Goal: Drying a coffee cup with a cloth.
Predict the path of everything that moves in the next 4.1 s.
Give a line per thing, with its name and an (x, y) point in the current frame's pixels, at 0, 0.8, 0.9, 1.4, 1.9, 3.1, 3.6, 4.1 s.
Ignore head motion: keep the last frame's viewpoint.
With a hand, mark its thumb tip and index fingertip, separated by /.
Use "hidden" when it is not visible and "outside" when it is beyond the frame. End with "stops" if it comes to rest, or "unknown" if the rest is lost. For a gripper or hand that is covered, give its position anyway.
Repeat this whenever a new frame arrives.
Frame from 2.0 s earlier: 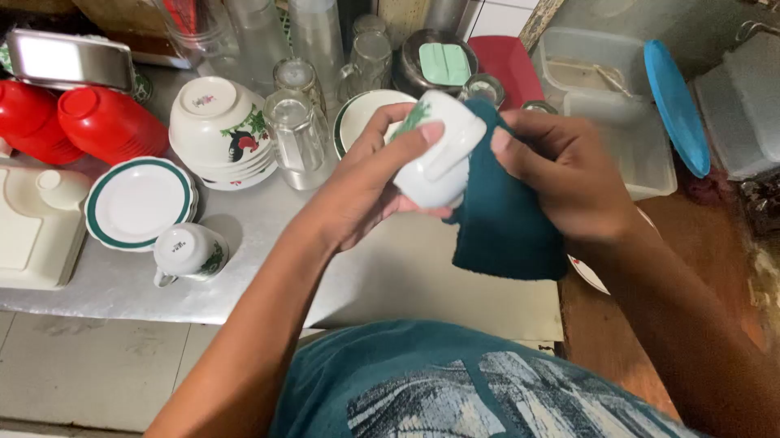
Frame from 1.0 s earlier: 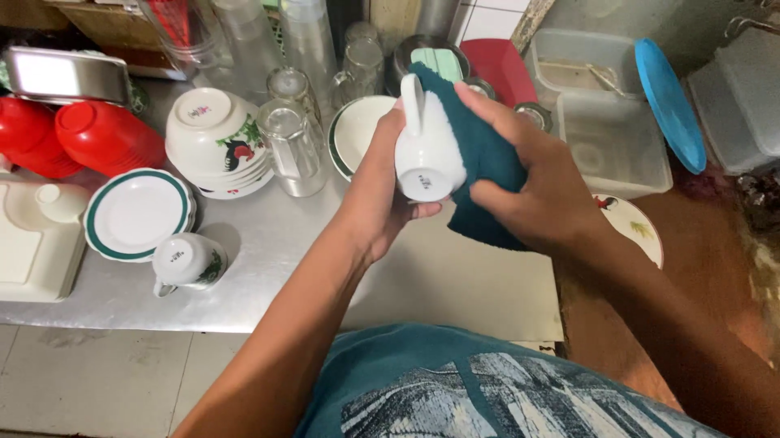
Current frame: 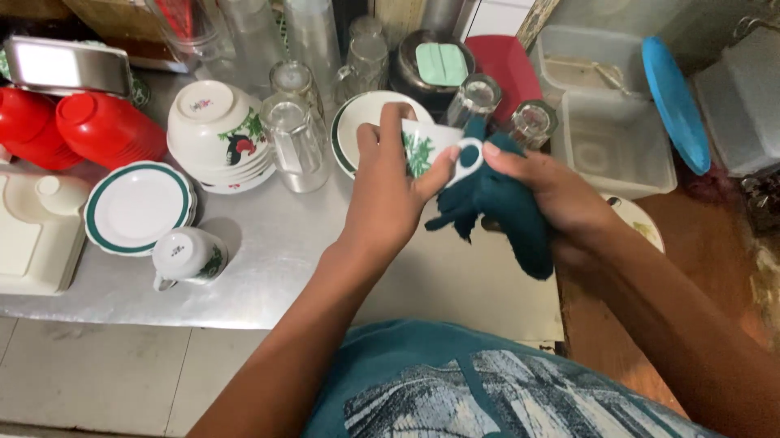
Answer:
white cup with green pattern: (427, 156) (422, 166) (420, 162) (420, 161) (426, 161) (429, 143) (392, 147) (413, 154)
dark teal cloth: (500, 201) (496, 217) (494, 214) (507, 201) (508, 180) (495, 200) (466, 182) (458, 163)
left hand: (455, 157)/(410, 112) (443, 161)/(420, 135) (444, 155)/(414, 127) (444, 120)/(415, 134) (413, 113)/(412, 137) (405, 104)/(430, 122) (354, 108)/(419, 103) (376, 118)/(428, 120)
right hand: (490, 148)/(458, 171) (495, 157)/(468, 177) (492, 156)/(467, 173) (473, 187)/(476, 157) (476, 169)/(492, 128) (496, 171)/(489, 133) (442, 231)/(443, 129) (450, 215)/(451, 100)

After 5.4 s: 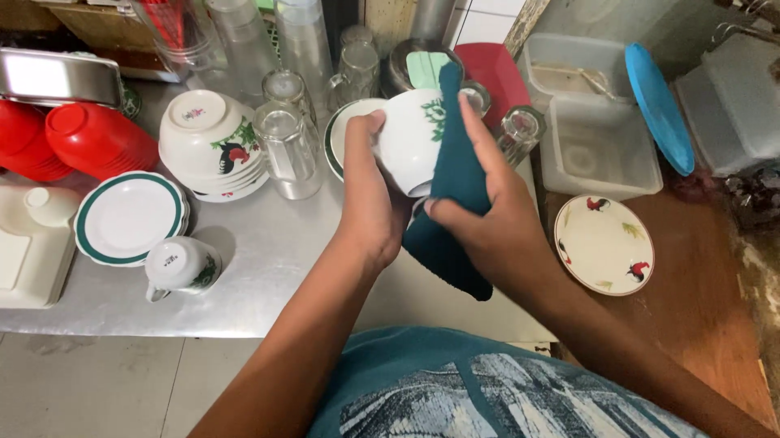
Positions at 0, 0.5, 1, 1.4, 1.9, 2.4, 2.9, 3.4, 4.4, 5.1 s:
white cup with green pattern: (412, 141) (435, 131) (414, 160) (424, 159) (421, 176) (406, 155) (390, 159) (387, 153) (387, 155) (360, 160)
dark teal cloth: (456, 189) (474, 202) (452, 164) (470, 184) (477, 189) (452, 180) (448, 195) (448, 186) (427, 181) (484, 233)
left hand: (375, 114)/(422, 106) (377, 108)/(401, 91) (395, 108)/(428, 107) (379, 101)/(446, 120) (433, 149)/(438, 144) (373, 131)/(428, 137) (356, 136)/(419, 149) (348, 134)/(416, 142) (367, 138)/(424, 149) (314, 137)/(372, 156)
right hand: (431, 212)/(458, 98) (465, 183)/(480, 94) (445, 221)/(437, 121) (441, 220)/(469, 100) (453, 230)/(457, 117) (441, 227)/(445, 128) (446, 240)/(425, 162) (454, 228)/(429, 151) (448, 249)/(405, 162) (470, 239)/(480, 175)

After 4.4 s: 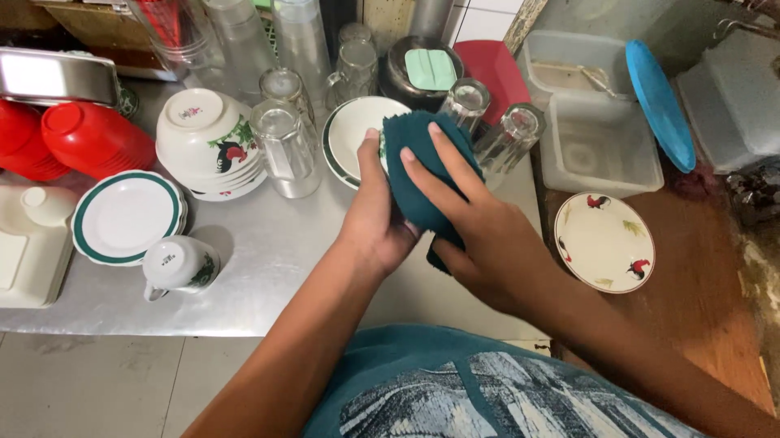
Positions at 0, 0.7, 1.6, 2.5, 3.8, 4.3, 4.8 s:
white cup with green pattern: (386, 151) (361, 154) (372, 224) (276, 217) (283, 196) stops
white cup with green pattern: (179, 264) (179, 264) (179, 264) (179, 264) (203, 255) (225, 249) (358, 217)
dark teal cloth: (427, 176) (485, 229) (476, 233) (476, 233) (476, 233) (476, 233) (467, 217)
left hand: (366, 133)/(424, 144) (313, 133)/(372, 152) (383, 212)/(361, 224) (311, 213)/(254, 200) (205, 253)/(171, 237) (231, 269)/(182, 241) (349, 247)/(308, 217)
right hand: (448, 245)/(404, 157) (470, 235)/(481, 170) (381, 238)/(382, 223) (406, 259)/(406, 235) (450, 328)/(454, 273) (454, 314)/(449, 263) (452, 294)/(443, 246)

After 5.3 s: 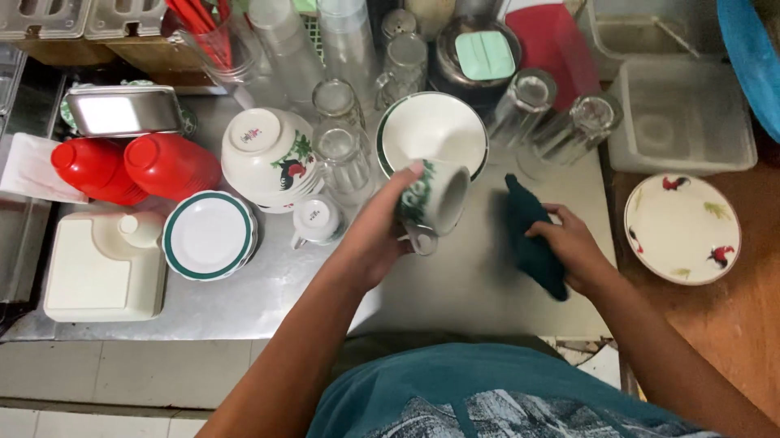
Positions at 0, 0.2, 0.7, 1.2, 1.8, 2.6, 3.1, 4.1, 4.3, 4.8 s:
white cup with green pattern: (433, 198) (416, 203) (413, 189) (414, 149) (413, 162) (437, 142) (435, 151) (432, 150) (434, 157) (445, 156)
dark teal cloth: (534, 237) (509, 204) (476, 202) (500, 153) (496, 174) (510, 170) (506, 169) (503, 162) (508, 162) (525, 160)
left hand: (417, 172)/(426, 188) (391, 164)/(432, 178) (387, 134)/(441, 161) (376, 123)/(441, 140) (384, 136)/(437, 155) (385, 87)/(451, 124) (383, 95)/(450, 132) (379, 97)/(442, 139) (384, 103)/(445, 143) (387, 98)/(454, 140)
right hand: (530, 228)/(533, 210) (522, 189)/(492, 187) (461, 189)/(448, 145) (507, 136)/(492, 96) (494, 180)/(481, 137) (488, 159)/(486, 108) (480, 168)/(487, 105) (473, 164)/(476, 106) (476, 174)/(475, 105) (494, 180)/(494, 100)

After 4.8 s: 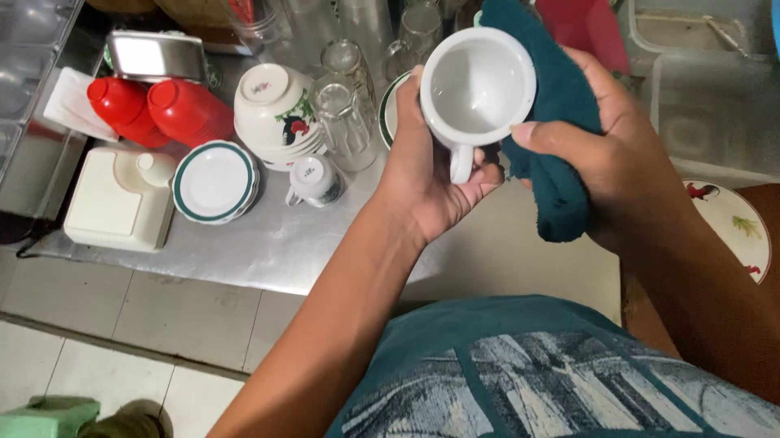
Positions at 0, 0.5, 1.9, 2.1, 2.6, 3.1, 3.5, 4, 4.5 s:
white cup with green pattern: (477, 90) (479, 96) (479, 104) (474, 102) (465, 103) (466, 103) (466, 109) (476, 100) (468, 110)
dark teal cloth: (556, 116) (555, 124) (555, 129) (557, 134) (535, 139) (537, 139) (542, 138) (559, 144) (542, 149)
left hand: (414, 63)/(481, 103) (414, 65)/(484, 105) (415, 71)/(480, 115) (411, 77)/(477, 114) (417, 52)/(482, 88) (421, 48)/(478, 83) (423, 57)/(476, 97) (427, 50)/(485, 94) (424, 58)/(481, 97)
right hand: (523, 136)/(523, 58) (519, 143)/(525, 59) (522, 154)/(522, 75) (569, 109)/(531, 80) (516, 153)/(529, 72) (513, 144)/(530, 86) (514, 147)/(525, 97) (550, 129)/(527, 88) (516, 153)/(528, 108)

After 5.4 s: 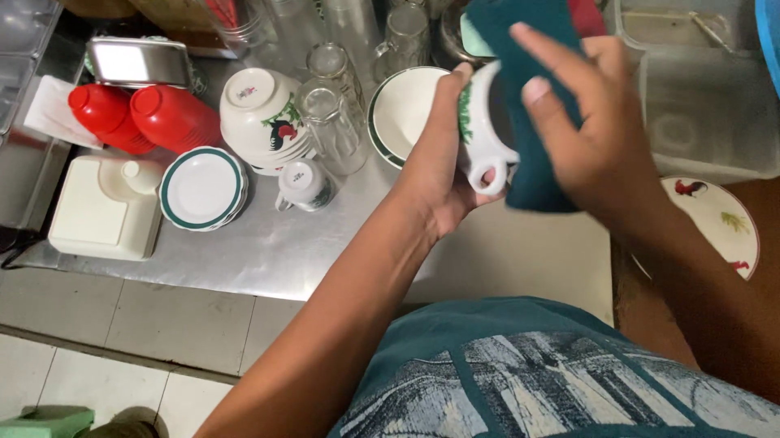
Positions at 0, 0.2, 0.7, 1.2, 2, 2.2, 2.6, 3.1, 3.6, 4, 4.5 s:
white cup with green pattern: (485, 125) (462, 138) (452, 137) (489, 113) (468, 125) (467, 114) (468, 117) (468, 112) (468, 116) stops
dark teal cloth: (534, 103) (491, 103) (489, 107) (561, 130) (554, 147) (544, 147) (545, 149) (545, 152) (542, 153) (539, 156) (535, 153)
left hand: (460, 61)/(513, 93) (437, 56)/(502, 83) (434, 77)/(485, 109) (439, 62)/(493, 109) (410, 85)/(480, 118) (406, 76)/(481, 109) (405, 74)/(482, 106) (407, 71)/(476, 101) (407, 73)/(467, 104) (407, 75)/(466, 105) (403, 79)/(467, 110)
right hand: (534, 93)/(525, 35) (488, 131)/(466, 76) (482, 128)/(460, 77) (565, 58)/(519, 59) (528, 125)/(509, 68) (516, 145)/(509, 66) (529, 142)/(510, 66) (531, 140)/(518, 66) (529, 138)/(509, 75) (524, 139)/(503, 78) (508, 158)/(503, 81)

